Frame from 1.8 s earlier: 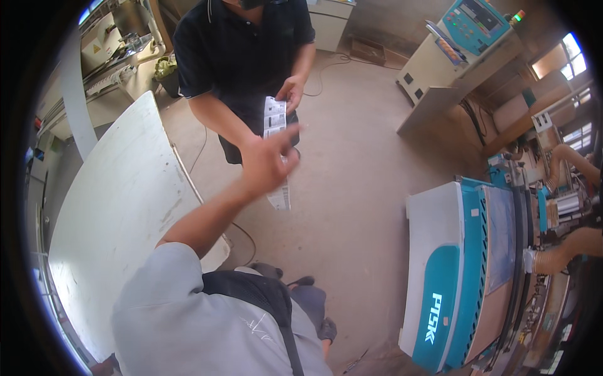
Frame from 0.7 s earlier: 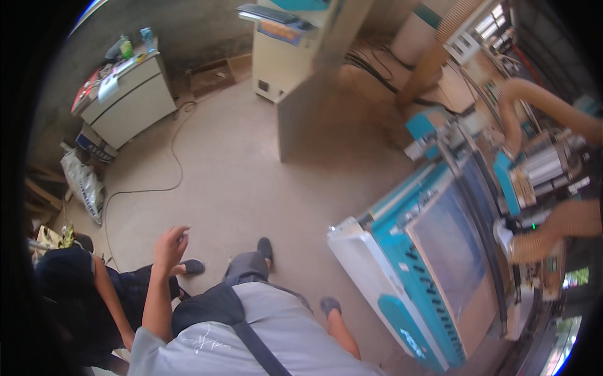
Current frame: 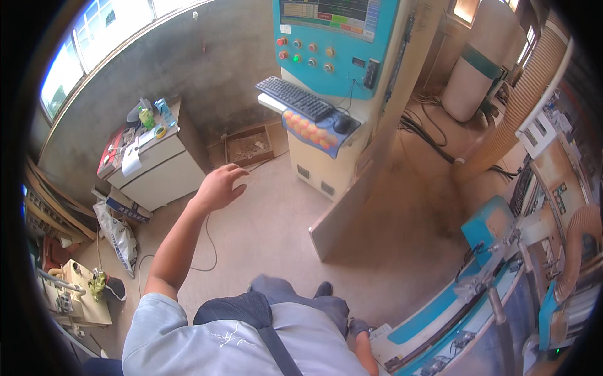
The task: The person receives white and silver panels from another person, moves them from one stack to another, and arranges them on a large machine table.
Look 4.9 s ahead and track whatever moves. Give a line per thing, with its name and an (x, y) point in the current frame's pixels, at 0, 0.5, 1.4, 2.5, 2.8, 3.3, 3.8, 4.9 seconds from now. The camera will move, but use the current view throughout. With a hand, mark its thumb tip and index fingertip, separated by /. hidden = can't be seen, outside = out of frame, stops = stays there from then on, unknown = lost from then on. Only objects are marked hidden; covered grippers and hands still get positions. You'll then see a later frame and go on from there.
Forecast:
left hand: (245, 185)/(248, 173) (307, 74)/(306, 68) (319, 63)/(317, 59) (316, 58)/(315, 54) (318, 57)/(313, 69) (339, 114)/(340, 112) (365, 211)/(370, 208) (457, 256)/(456, 257)
right hand: (351, 324)/(352, 325) (342, 302)/(344, 303) (290, 289)/(288, 292) (283, 317)/(282, 318) (285, 320)/(283, 321) (278, 322)/(277, 323) (289, 332)/(289, 333) outside

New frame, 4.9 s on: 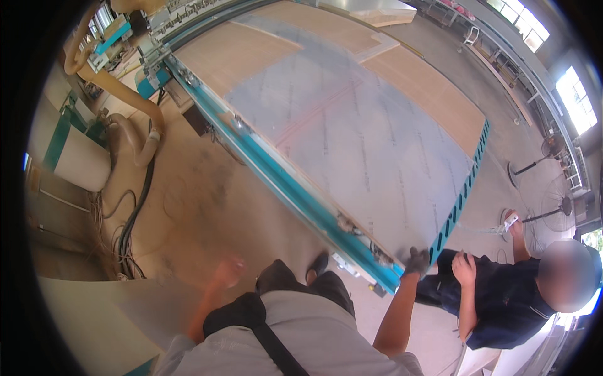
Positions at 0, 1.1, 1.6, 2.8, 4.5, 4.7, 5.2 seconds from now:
large silver panel with printed film: (386, 174) (372, 168) (375, 171) (355, 240) (381, 161) (389, 153) (425, 113)
left hand: (241, 266)/(241, 262) (252, 148)/(253, 145) (273, 109)/(278, 98) (263, 156)/(262, 156) (293, 110)/(279, 118) (313, 96)/(297, 104) (378, 64)/(367, 70)
right hand: (410, 250)/(423, 248) (418, 254)/(420, 268) (428, 254)/(416, 281) (368, 337)/(360, 343) (444, 218)/(442, 232) (454, 203)/(455, 219) (477, 146)/(479, 162)

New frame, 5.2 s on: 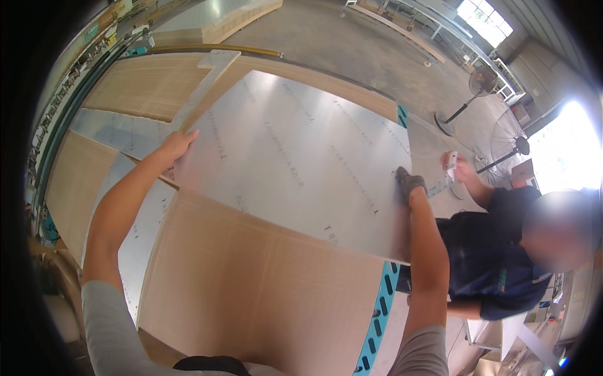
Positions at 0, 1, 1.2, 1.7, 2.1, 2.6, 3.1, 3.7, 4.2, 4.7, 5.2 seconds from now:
large silver panel with printed film: (300, 158) (307, 114) stops
smaller silver panel with printed film: (139, 226) (139, 226) (132, 229) (135, 230) (120, 246) (111, 236) (120, 234) (116, 233) (119, 237) stops
long silver offcut strip: (151, 136) (183, 154) (181, 141) (187, 131) (187, 131) (187, 131) (187, 131) (187, 131) (186, 136) (169, 132) (167, 126)
left hand: (195, 132)/(189, 147) (106, 255)/(96, 246) (112, 299)/(109, 303) (127, 300)/(134, 303) (101, 304)/(109, 305) (105, 299)/(113, 306) (97, 281)/(103, 285) (88, 283)/(94, 283) (90, 282)/(96, 284) (95, 287)/(101, 290) (91, 282)/(97, 290)
right hand: (398, 167)/(407, 182) (334, 228)/(347, 188) (338, 230)/(350, 188) (231, 279)/(237, 249) (143, 256)/(141, 250) (116, 228)/(125, 227) (141, 290)/(146, 292) (161, 238)/(165, 231) (214, 202)/(235, 176) (163, 165)/(173, 138) (161, 153)/(177, 128)

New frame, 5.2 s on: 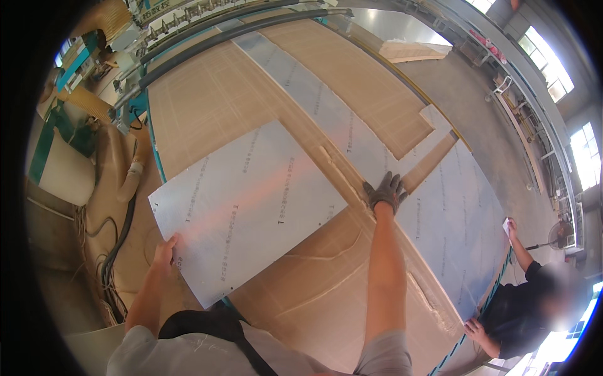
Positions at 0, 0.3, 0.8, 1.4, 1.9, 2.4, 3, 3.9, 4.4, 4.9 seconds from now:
smaller silver panel with printed film: (245, 209) (238, 212) (236, 210) (340, 113) (365, 79) (374, 108) (374, 108) hidden hidden hidden
left hand: (174, 236)/(177, 248) (171, 231)/(178, 245) (150, 212)/(151, 222) (209, 143)/(207, 131) (219, 163)/(218, 145) (216, 158)/(217, 143) (291, 236)/(299, 217) outside outside outside
right hand: (364, 185)/(390, 173) (316, 202)/(335, 183) (307, 209)/(304, 205) (387, 177)/(388, 160) (391, 105)/(392, 102) (387, 170)/(394, 153) outside outside (181, 367)/(179, 364) outside

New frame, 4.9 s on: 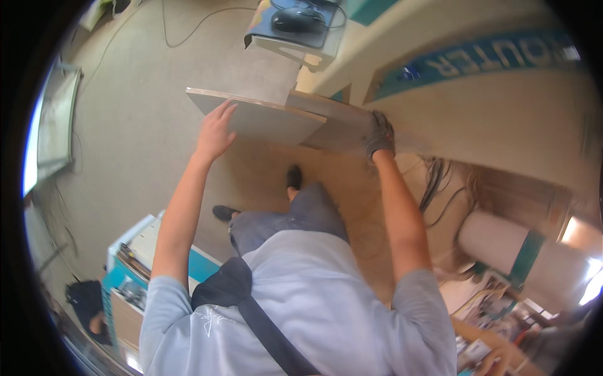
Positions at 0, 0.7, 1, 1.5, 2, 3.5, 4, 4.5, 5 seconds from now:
plain grey-white panel: (254, 118) (245, 155) (242, 164) (232, 161) (256, 147) (281, 114) (250, 129) stops
plain glossy silver-white panel: (349, 127) (333, 145) (328, 160) (324, 176) (335, 141) (380, 199) (386, 226) (386, 227) (380, 223)
left hand: (230, 130)/(234, 105) (250, 161)/(252, 155) (248, 179)/(250, 172) (248, 171)/(250, 166) (254, 150)/(256, 146) (266, 101)/(262, 83) (315, 191)/(301, 186) (326, 205)/(316, 210) (333, 225)/(326, 232)
right hand: (364, 138)/(372, 114) (355, 150)/(361, 134) (357, 171)/(355, 162) (347, 196)/(338, 184) (373, 149)/(375, 142) (441, 241)/(441, 240) (445, 243)/(444, 238) (444, 243)/(447, 236) (430, 210)/(430, 213)

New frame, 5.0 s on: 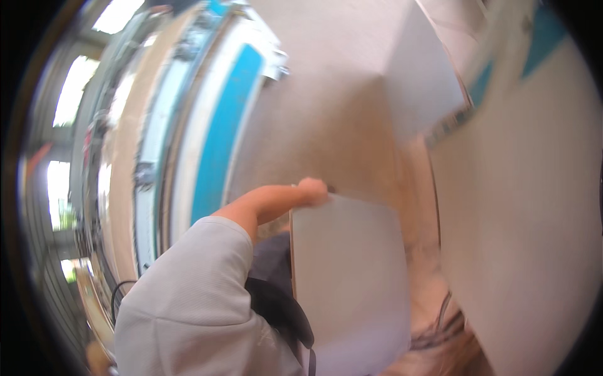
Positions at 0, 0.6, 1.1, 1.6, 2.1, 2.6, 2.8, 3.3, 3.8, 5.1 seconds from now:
plain glossy silver-white panel: (351, 282) (294, 210) (269, 83) (253, 30) outside (202, 18) (181, 43) (154, 75) (152, 80) (160, 67)
left hand: (330, 200)/(316, 197) (189, 159)/(186, 172) (164, 77)/(161, 94) (171, 38)/(167, 53) (167, 17)/(166, 28) (148, 92)/(156, 98) (146, 128)/(157, 138) (135, 162)/(145, 171) (152, 112)/(145, 120) (139, 140)/(134, 150)
right hand: (389, 343)/(384, 346) (413, 303)/(412, 307) (410, 208)/(411, 220) (374, 66)/(381, 82) outside/(363, 7) outside outside (185, 16)/(197, 10) (193, 31)/(188, 27) (203, 15)/(208, 6)

